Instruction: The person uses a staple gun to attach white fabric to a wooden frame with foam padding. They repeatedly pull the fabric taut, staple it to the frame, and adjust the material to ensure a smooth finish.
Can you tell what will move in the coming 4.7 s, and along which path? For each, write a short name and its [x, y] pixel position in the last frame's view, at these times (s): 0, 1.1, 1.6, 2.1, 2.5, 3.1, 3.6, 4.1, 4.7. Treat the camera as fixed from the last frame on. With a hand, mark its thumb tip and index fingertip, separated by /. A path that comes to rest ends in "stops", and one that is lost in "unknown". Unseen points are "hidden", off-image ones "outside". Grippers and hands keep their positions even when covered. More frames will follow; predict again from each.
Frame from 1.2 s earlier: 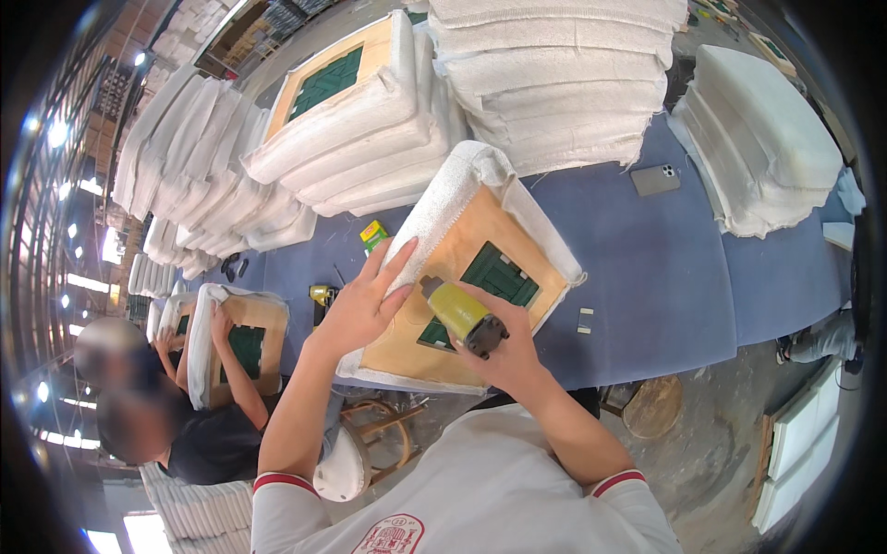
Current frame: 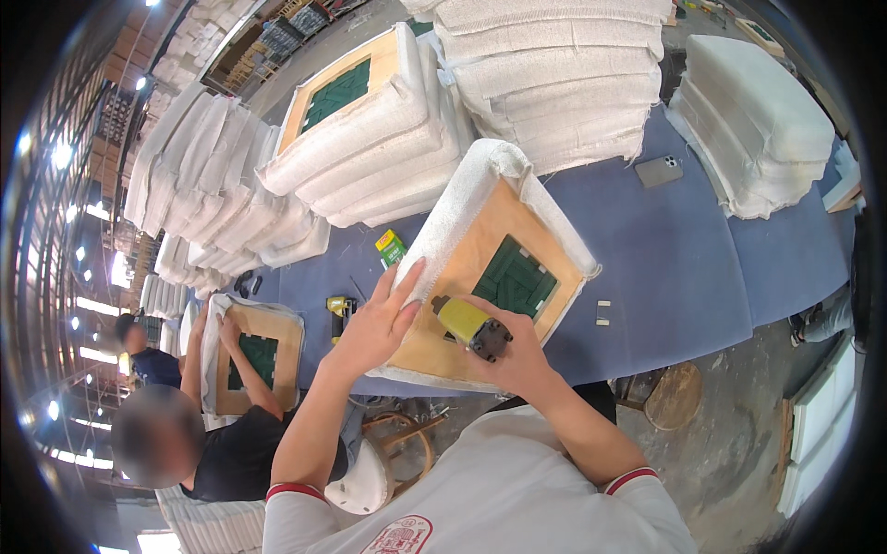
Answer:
wooden seat frame with white fabric: [478, 270] [479, 271] [477, 272] [478, 271] [506, 286] [537, 305] stops
yellow-green staple gun: [468, 325] [461, 347] [443, 366] [459, 370] [640, 422] [668, 489] [769, 454] [742, 475] [719, 488]
strip of metal staples: hidden hidden hidden hidden hidden hidden [368, 288] [388, 247] [412, 198]
left hand: [412, 307]/[415, 261] [405, 326]/[401, 281] [400, 346]/[408, 284] [384, 329]/[379, 297] [409, 397]/[394, 330] [472, 321]/[476, 280] [701, 460]/[744, 408] [411, 262]/[405, 272] [428, 223]/[425, 227]
right hand: [466, 352]/[459, 302] [465, 369]/[452, 316] [450, 389]/[430, 328] [458, 392]/[441, 333] [638, 437]/[641, 414] [660, 488]/[662, 490] [774, 495]/[800, 427] [800, 417]/[805, 392] [716, 484]/[733, 473]

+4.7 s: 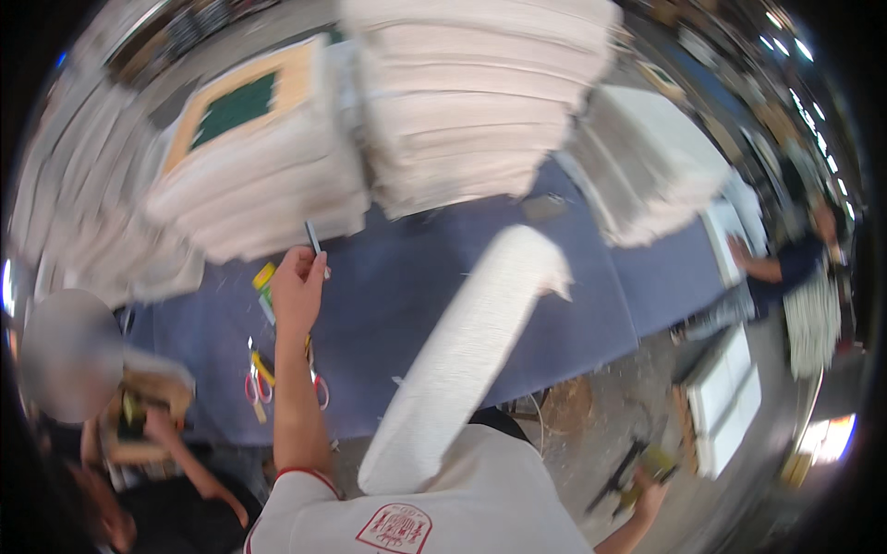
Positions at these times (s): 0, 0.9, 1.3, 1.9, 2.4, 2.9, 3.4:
wooden seat frame with white fabric: [464, 353] [464, 353] [464, 353] [464, 353] [480, 314] [514, 308] [508, 300]
yellow-green staple gun: [642, 471] [668, 395] [668, 390] [689, 392] [598, 406] [564, 385] [551, 391]
strip of metal staples: [313, 240] [690, 389] [686, 390] hidden hidden hidden hidden
left hand: [325, 265]/[320, 269] [660, 401]/[660, 391] [653, 415]/[655, 398] [676, 408]/[699, 349] [489, 329]/[485, 233] [476, 393]/[455, 321] [455, 349]/[449, 312]
right hand: [637, 468]/[650, 457] [670, 412]/[680, 370] [667, 406]/[676, 368] [692, 417]/[705, 370] [584, 413]/[597, 393] [544, 387]/[543, 355] [523, 399]/[535, 353]

